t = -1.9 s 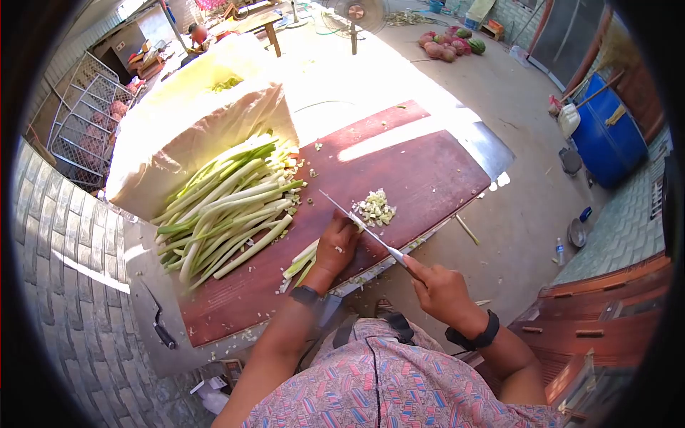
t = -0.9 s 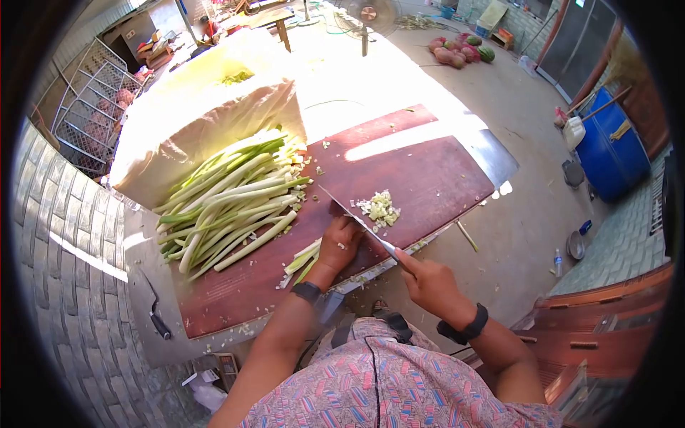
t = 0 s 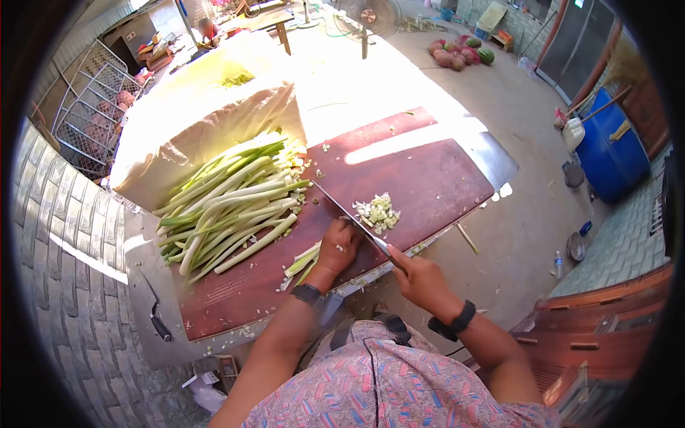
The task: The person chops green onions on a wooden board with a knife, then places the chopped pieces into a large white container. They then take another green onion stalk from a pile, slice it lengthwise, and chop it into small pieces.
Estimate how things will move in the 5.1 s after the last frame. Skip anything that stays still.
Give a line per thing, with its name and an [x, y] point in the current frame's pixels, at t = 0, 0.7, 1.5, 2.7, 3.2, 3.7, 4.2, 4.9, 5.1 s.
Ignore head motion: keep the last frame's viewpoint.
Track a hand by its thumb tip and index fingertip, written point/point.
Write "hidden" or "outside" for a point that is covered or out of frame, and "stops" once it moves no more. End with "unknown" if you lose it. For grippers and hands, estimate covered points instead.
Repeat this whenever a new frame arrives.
cleaver with dark handle: [355, 221] [368, 231] [363, 231] [348, 221] [363, 236] [350, 217] [360, 239] [363, 244] [355, 239]
right hand: [397, 272]/[391, 249] [412, 282]/[406, 258] [408, 281]/[402, 257] [383, 265]/[378, 243] [406, 285]/[400, 261] [383, 259]/[381, 236] [406, 287]/[397, 264] [406, 292]/[400, 268] [395, 287]/[388, 261]

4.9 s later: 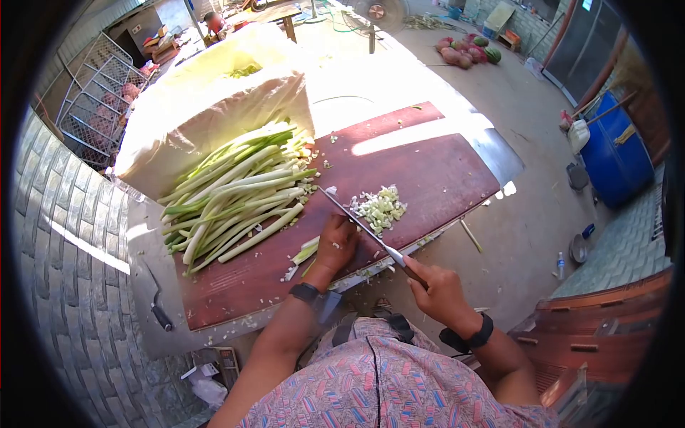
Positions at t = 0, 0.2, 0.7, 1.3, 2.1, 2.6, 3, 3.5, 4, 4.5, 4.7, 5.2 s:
cleaver with dark handle: [370, 233] [363, 228] [347, 212] [376, 212] [358, 205] [370, 228] [359, 202] [368, 229] [346, 210] [368, 210] [370, 214] [372, 231]
right hand: [413, 283]/[406, 258] [401, 277]/[395, 251] [382, 253]/[378, 230] [414, 261]/[411, 238] [394, 247]/[389, 225] [416, 278]/[409, 254] [392, 246]/[390, 224] [414, 278]/[406, 253] [387, 252]/[381, 229] [406, 253]/[402, 230] [411, 264]/[406, 240] [423, 281]/[414, 257]

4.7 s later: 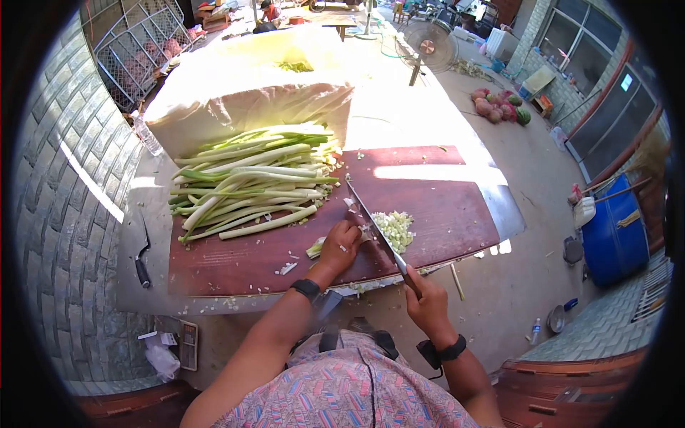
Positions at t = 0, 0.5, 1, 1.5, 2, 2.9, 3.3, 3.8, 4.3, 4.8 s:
cleaver with dark handle: [381, 233] [379, 249] [375, 226] [367, 237] [374, 234] [379, 229] [383, 248] [367, 233] [377, 237] [380, 247]
right hand: [406, 289]/[408, 265] [413, 306]/[411, 282] [399, 279]/[401, 256] [395, 284]/[392, 260] [402, 286]/[402, 262] [405, 284]/[408, 260] [415, 304]/[416, 280] [398, 287]/[396, 263] [404, 292]/[406, 268] [413, 306]/[412, 282]

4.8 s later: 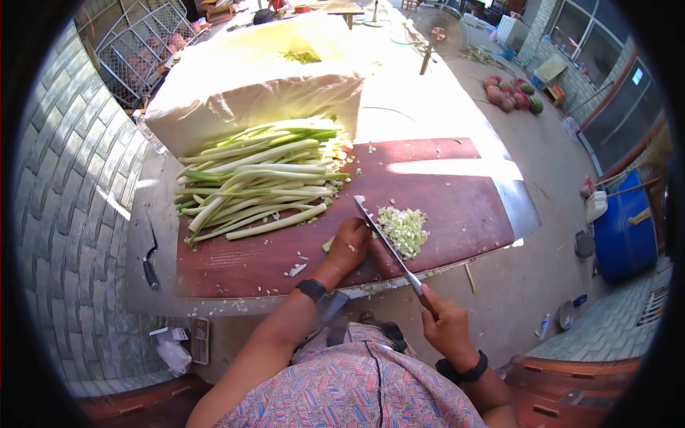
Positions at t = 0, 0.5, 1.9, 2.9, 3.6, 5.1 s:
cleaver with dark handle: [393, 250] [383, 221] [392, 246] [392, 247] [388, 217] [389, 234]
split green onion stalks: [330, 244] [330, 244] [333, 245] [333, 242] [334, 245] [367, 227]
right hand: [424, 312]/[425, 287] [405, 274]/[410, 250] [419, 305]/[421, 280] [417, 304]/[420, 279] [409, 267]/[413, 244] [420, 287]/[422, 263]

